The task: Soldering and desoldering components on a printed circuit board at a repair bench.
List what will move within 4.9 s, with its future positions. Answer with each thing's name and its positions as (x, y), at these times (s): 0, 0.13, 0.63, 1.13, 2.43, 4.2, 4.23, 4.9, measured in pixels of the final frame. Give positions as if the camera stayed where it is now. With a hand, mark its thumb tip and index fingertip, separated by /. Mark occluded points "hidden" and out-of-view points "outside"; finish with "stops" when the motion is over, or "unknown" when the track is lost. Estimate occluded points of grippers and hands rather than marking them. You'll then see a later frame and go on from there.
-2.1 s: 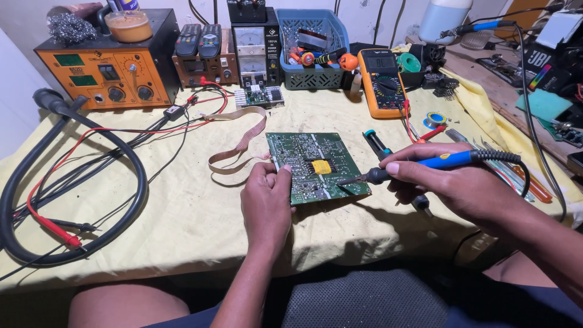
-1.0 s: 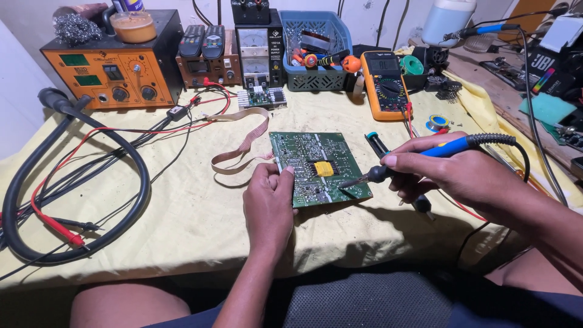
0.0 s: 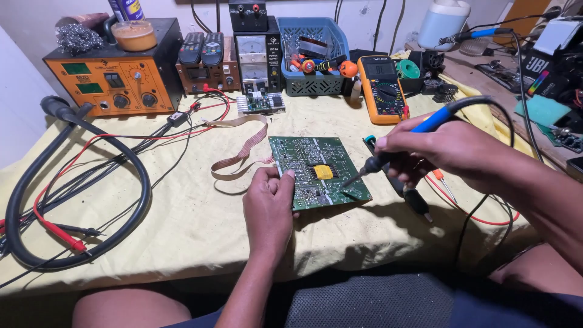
green printed circuit board with ribbon cable: (320, 171) (321, 171) (322, 170) (337, 148) (317, 125) (312, 168) (310, 167) (308, 170)
blue soldering iron with yellow dial: (423, 128) (445, 125) (451, 155) (463, 143) (505, 111) hidden hidden (445, 62)
left hand: (290, 170)/(290, 179) (290, 170)/(290, 178) (289, 168)/(289, 180) (332, 141)/(310, 126) (272, 82)/(275, 92) (270, 149)/(259, 156) (269, 149)/(259, 155) (266, 153)/(256, 160)
right hand: (381, 143)/(382, 158) (402, 132)/(398, 143) (420, 140)/(401, 143) (440, 128)/(425, 114) (493, 91)/(499, 101) unknown

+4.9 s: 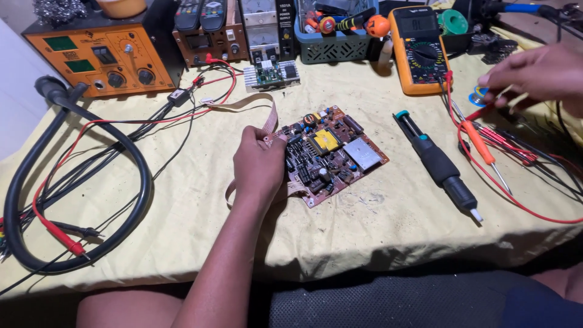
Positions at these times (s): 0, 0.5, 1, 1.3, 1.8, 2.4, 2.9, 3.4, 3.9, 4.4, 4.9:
green printed circuit board with ribbon cable: (330, 154) (329, 154) (327, 153) (326, 153) (325, 153) (323, 154) (324, 152) (326, 153) (321, 116) (341, 127) (315, 154)
orange-handled screwdriver: (479, 143) (501, 112) (361, 135) (350, 133) (344, 133) (340, 126) (339, 132) (348, 135) (444, 113) (480, 134) (458, 147)
left hand: (280, 135)/(269, 143) (278, 135)/(270, 141) (278, 137)/(270, 136) (278, 137)/(269, 137) (285, 135)/(277, 127) (303, 145)/(275, 129) (302, 146)/(275, 130) (302, 140)/(272, 129) (286, 77)/(284, 74) (322, 138)/(326, 123) (305, 203)/(307, 189)
right hand: (479, 79)/(484, 86) (481, 105)/(488, 111) (370, 137)/(361, 131) (356, 137)/(348, 130) (347, 139)/(339, 129) (341, 128)/(336, 124) (342, 136)/(336, 129) (350, 138)/(344, 130) (446, 120)/(431, 114) (482, 140)/(470, 136) (460, 154)/(455, 144)

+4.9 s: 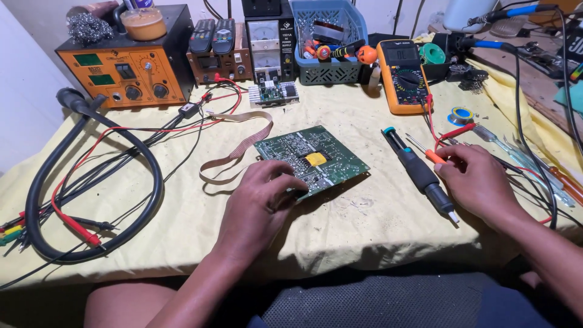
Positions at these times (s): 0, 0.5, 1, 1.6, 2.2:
light blue soldering iron: (517, 11) hidden hidden hidden (500, 13)
left hand: (303, 203)/(305, 190) (292, 188)/(267, 164) (301, 194)/(264, 160) (302, 196)/(265, 157) (300, 188)/(271, 162)
right hand: (440, 165)/(436, 157) (438, 168)/(434, 160) (436, 164)/(434, 159) (440, 148)/(437, 151) (509, 13)/(505, 18)

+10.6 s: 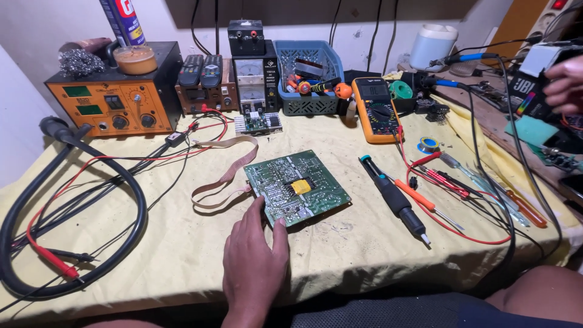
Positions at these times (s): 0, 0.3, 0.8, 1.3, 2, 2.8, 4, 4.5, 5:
blue soldering iron with yellow dial: (444, 83) (444, 83) (439, 84) (453, 80) (414, 202) (405, 214) stops
right hand: (552, 59)/(532, 69) (451, 64)/(442, 65) (449, 77)/(439, 92) (473, 78)/(459, 85) (381, 190)/(384, 187) (363, 205)/(368, 206) (373, 199)/(376, 200) (371, 200)/(376, 203) (369, 201)/(373, 205)

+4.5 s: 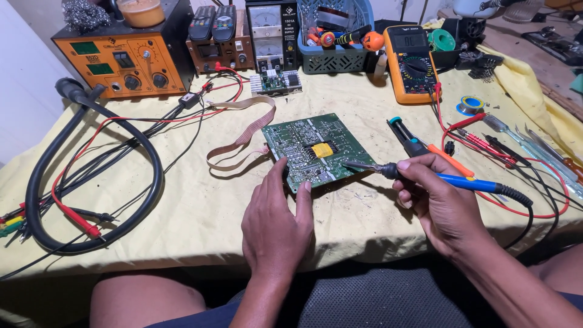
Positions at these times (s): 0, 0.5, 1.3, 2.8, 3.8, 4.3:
black and teal desoldering pump: (415, 149) (415, 149) (415, 149) (415, 149) (424, 155) (410, 138)
left hand: (305, 185)/(284, 160) (305, 185)/(284, 160) (305, 185)/(286, 161) (309, 185)/(278, 161) (424, 137)/(428, 139) (413, 119)/(411, 111)
right hand: (401, 165)/(406, 168) (398, 166)/(403, 171) (392, 169)/(402, 176) (393, 170)/(402, 177) (393, 170)/(395, 172) (390, 171)/(392, 172)

